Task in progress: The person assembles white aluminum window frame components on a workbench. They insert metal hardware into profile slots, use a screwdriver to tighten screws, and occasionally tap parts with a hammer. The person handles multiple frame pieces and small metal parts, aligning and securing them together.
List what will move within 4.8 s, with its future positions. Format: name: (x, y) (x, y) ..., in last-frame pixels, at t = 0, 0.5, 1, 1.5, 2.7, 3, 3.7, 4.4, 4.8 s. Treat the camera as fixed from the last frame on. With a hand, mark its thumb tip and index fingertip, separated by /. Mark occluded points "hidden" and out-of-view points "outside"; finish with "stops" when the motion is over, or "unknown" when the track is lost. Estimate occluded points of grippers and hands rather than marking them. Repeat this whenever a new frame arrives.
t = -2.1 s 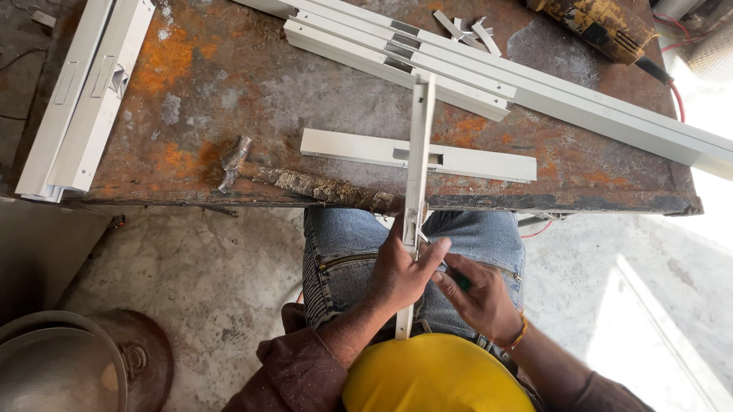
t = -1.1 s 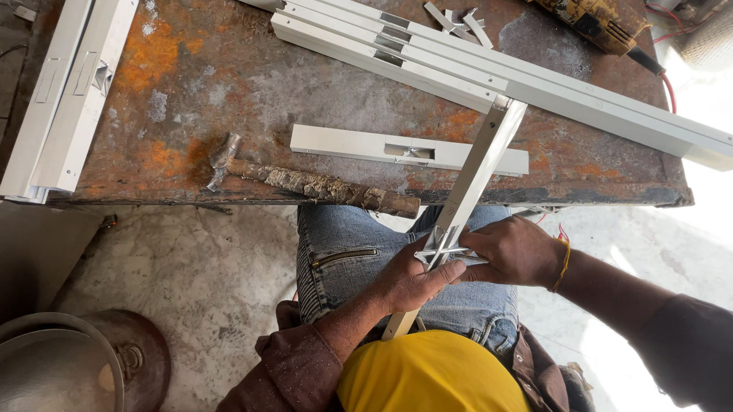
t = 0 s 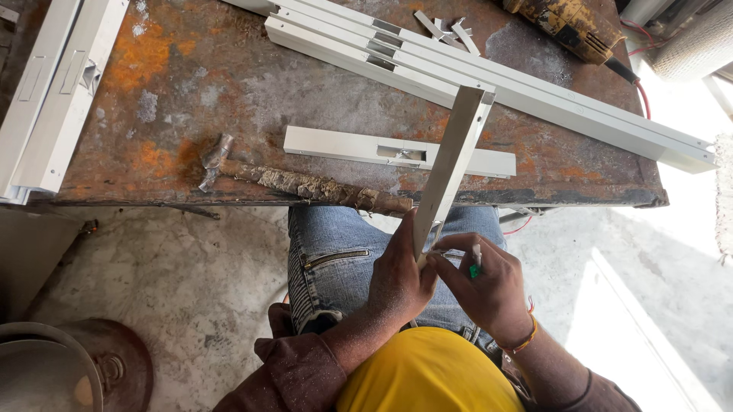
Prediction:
short white slotted aluminum profile: (438, 206) (444, 210) (445, 210) (433, 200) (454, 206) (455, 201) (470, 209) (481, 214) (477, 213)
green-handled screwdriver: (475, 263) (480, 276) (475, 311) (550, 157) (475, 238) (480, 242) (492, 247) (498, 249) (490, 252)
left hand: (434, 260)/(412, 209) (439, 264)/(420, 210) (440, 263)/(428, 210) (432, 251)/(422, 212) (443, 261)/(436, 211) (442, 262)/(437, 214) (449, 267)/(447, 217) (455, 272)/(451, 215) (441, 265)/(441, 238)
right hand: (432, 261)/(442, 246) (445, 257)/(449, 249) (444, 263)/(448, 258) (544, 119)/(551, 104) (447, 229)/(437, 239) (445, 247)/(441, 248) (452, 248)/(449, 245) (461, 252)/(453, 258) (451, 249)/(441, 254)

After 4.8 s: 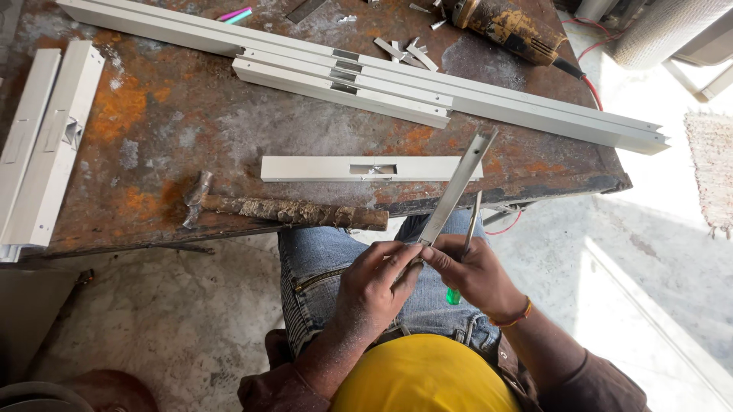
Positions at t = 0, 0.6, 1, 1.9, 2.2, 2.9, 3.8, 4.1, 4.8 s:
short white slotted aluminum profile: (441, 217) (399, 221) (380, 213) (371, 182) (346, 111) (354, 112) stops
short white slotted aluminum profile: (372, 169) (372, 169) (372, 169) (372, 169) (372, 169) (371, 157) (366, 217) (391, 229) (402, 239)
green-handled screwdriver: (464, 254) (454, 265) (410, 265) (459, 215) (429, 131) (481, 174) (435, 267) (484, 246) (524, 149)
left hand: (419, 271)/(415, 245) (389, 261)/(388, 229) (339, 278)/(344, 257) (302, 118)/(274, 102) (260, 97)/(222, 95) (341, 185)/(330, 149) (396, 258)/(371, 243) (399, 277)/(380, 251) (406, 292)/(388, 257)
right hand: (427, 255)/(420, 261) (405, 266)/(431, 240) (378, 290)/(395, 226) (437, 238)/(433, 201) (412, 138)/(416, 124) (454, 195)/(453, 176) (437, 273)/(424, 246) (452, 254)/(433, 230) (456, 216)/(441, 198)

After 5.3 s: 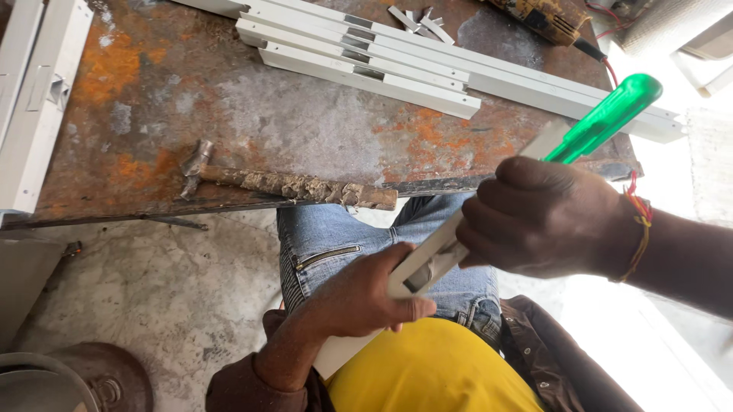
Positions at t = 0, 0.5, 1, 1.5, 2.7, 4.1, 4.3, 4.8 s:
short white slotted aluminum profile: (438, 254) (440, 249) (445, 269) (449, 312) (395, 221) (422, 227) (424, 230) (414, 229)
green-handled screwdriver: (555, 160) (577, 159) (587, 170) (527, 205) (475, 332) (499, 328) (476, 321) (489, 327)
left hand: (436, 306)/(424, 267) (427, 321)/(415, 270) (429, 331)/(421, 277) (428, 363)/(441, 309) (425, 276)/(408, 241) (430, 276)/(415, 244) (433, 283)/(416, 246) (427, 282)/(416, 242)
right hand: (452, 249)/(481, 220) (457, 255)/(494, 228) (466, 264)/(494, 230) (499, 301)/(519, 284) (434, 270)/(430, 299) (455, 253)/(465, 296) (440, 252)/(443, 293) (445, 254)/(444, 292)

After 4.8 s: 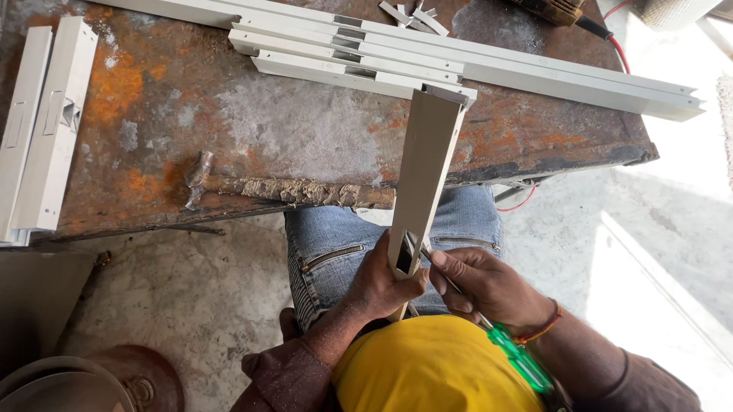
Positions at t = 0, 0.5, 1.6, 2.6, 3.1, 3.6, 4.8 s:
short white slotted aluminum profile: (412, 229) (408, 226) (377, 202) (359, 221) (345, 214) (351, 212) (368, 217)
green-handled screwdriver: (487, 325) (488, 331) (477, 235) (443, 298) (436, 283) (431, 282) (430, 234)
left hand: (427, 280)/(414, 241) (424, 275)/(411, 242) (402, 243)/(389, 218) (348, 180)/(364, 180) (325, 175)/(342, 181) (338, 174)/(353, 182) (358, 171)/(375, 182)
right hand: (440, 253)/(441, 291) (444, 256)/(441, 294) (463, 170)/(438, 194) (411, 268)/(404, 273) (395, 248)/(387, 265) (389, 245)/(382, 258) (388, 240)/(395, 229)

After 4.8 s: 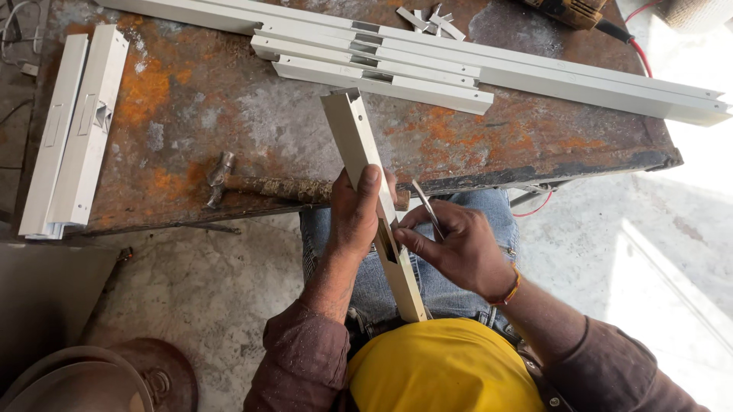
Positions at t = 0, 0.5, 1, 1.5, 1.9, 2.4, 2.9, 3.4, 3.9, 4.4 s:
short white slotted aluminum profile: (381, 217) (384, 217) (381, 221) (383, 219) (383, 216) (361, 213) (308, 181) (369, 117) (370, 105) (370, 105)
green-handled screwdriver: (441, 235) (446, 248) (445, 267) (430, 254) (443, 263) (515, 267) (496, 165) (476, 139) (481, 127) (516, 136)
pair of white profiles with marked rectangles: (71, 124) (71, 124) (71, 124) (71, 124) (71, 124) (71, 124) (71, 124) (71, 124) (62, 143) (75, 128)
left hand: (371, 172)/(388, 183) (370, 172)/(382, 178) (368, 172)/(380, 178) (374, 173)/(384, 178) (370, 169)/(383, 175) (319, 155)/(344, 164) (215, 140)/(253, 132) (293, 102)/(302, 99) (111, 158)/(32, 144) (88, 191)/(19, 166)
right hand: (399, 239)/(407, 229) (405, 246)/(413, 240) (415, 253)/(417, 244) (415, 248)/(408, 234) (421, 245)/(415, 235) (472, 236)/(477, 230) (457, 161)/(452, 142) (456, 152)/(474, 136) (458, 143)/(499, 125) (480, 153)/(517, 120)

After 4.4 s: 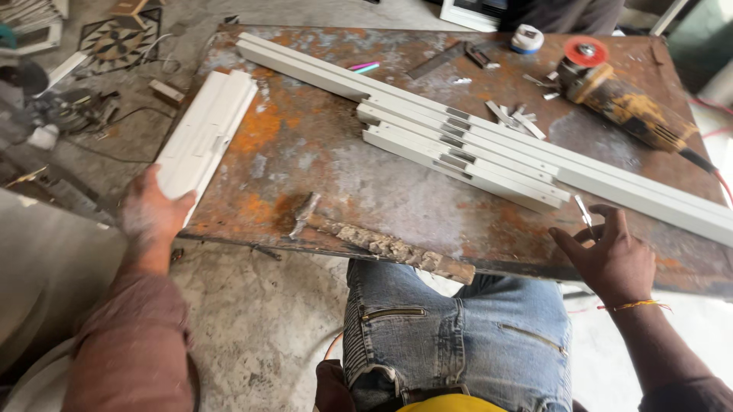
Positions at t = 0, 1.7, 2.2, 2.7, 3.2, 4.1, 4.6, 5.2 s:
green-handled screwdriver: (592, 229) hidden hidden hidden (340, 291) (404, 206) (452, 168) (465, 164)
worn wooden-handled hammer: (380, 245) (380, 245) (380, 245) (380, 245) (380, 245) (560, 271) (623, 285) (694, 168)
pair of white profiles with marked rectangles: (203, 143) (464, 207) (476, 218) (464, 221) stops
left hand: (196, 195)/(156, 164) (416, 228)/(431, 180) (441, 234)/(454, 181) (446, 291)/(448, 259) (348, 291)/(348, 279) (425, 213)/(426, 203) (473, 172)/(458, 163) (484, 171)/(465, 160)

